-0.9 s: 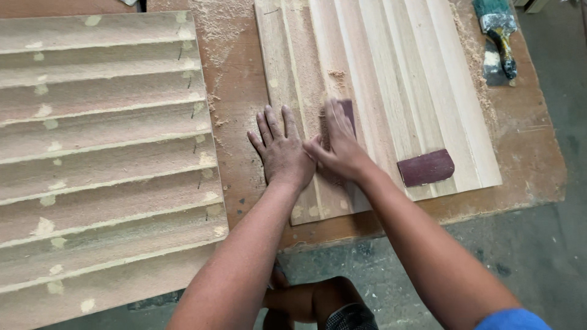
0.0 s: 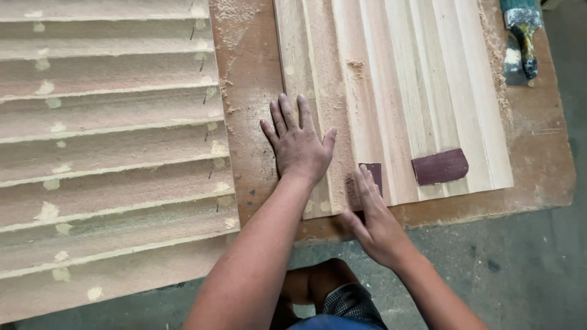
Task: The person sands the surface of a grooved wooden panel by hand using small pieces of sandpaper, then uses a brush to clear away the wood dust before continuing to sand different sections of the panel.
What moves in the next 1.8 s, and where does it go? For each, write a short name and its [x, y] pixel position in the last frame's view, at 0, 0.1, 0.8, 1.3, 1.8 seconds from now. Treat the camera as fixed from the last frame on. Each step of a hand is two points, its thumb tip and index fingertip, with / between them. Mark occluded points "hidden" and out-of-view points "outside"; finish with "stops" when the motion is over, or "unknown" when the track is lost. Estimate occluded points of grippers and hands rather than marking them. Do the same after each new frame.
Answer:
small folded maroon sandpaper piece: [370, 183] [369, 185] [368, 193] [368, 185] [358, 130]
right hand: [341, 215]/[354, 168] [363, 200]/[368, 163] [367, 200]/[362, 170] [366, 196]/[361, 166] [357, 129]/[353, 99]

